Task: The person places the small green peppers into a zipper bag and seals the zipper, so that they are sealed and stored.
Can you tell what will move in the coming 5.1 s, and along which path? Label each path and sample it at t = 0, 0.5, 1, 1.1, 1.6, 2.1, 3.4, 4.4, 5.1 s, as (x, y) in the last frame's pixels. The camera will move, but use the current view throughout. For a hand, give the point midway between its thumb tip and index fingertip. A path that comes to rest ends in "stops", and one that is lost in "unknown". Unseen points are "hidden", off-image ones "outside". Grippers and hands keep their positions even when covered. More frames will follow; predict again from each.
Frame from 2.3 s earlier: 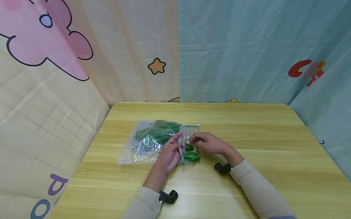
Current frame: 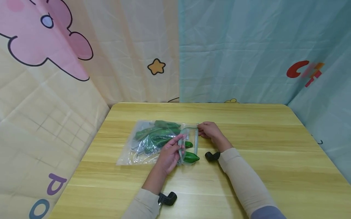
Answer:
left hand: (182, 141) (183, 145) (188, 149) (189, 150) (192, 158) (192, 162) (188, 158) (185, 166) (191, 161)

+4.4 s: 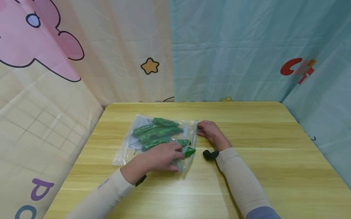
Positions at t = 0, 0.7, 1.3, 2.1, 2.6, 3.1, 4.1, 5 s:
small green pepper: (185, 152) (185, 152) (185, 152) (185, 152) (180, 154) (174, 158) stops
left hand: (181, 166) (187, 161) (180, 158) (177, 145) (183, 126) (190, 121) (194, 122) (195, 122)
right hand: (195, 125) (196, 125) (196, 125) (199, 128) (196, 148) (194, 155) (202, 125) (197, 124)

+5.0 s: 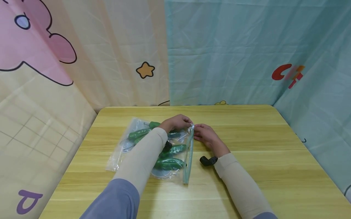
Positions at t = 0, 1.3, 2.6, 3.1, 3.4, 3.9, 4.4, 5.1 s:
right hand: (193, 128) (191, 129) (191, 131) (191, 132) (191, 132) (191, 133) (191, 135) (190, 137)

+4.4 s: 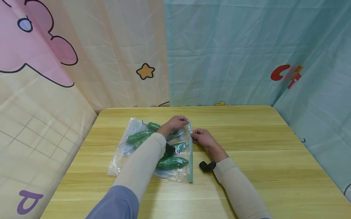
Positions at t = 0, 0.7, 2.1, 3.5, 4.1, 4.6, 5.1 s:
left hand: (188, 123) (186, 121) (184, 120) (183, 119) stops
right hand: (190, 135) (190, 137) (190, 145) (190, 150) (190, 150) stops

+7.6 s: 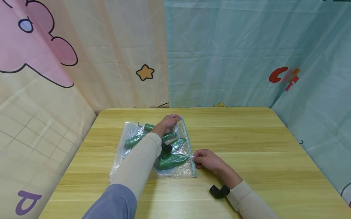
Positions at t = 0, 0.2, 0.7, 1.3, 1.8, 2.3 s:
right hand: (192, 161) (192, 162) (193, 165) (193, 168) (194, 171) (195, 173)

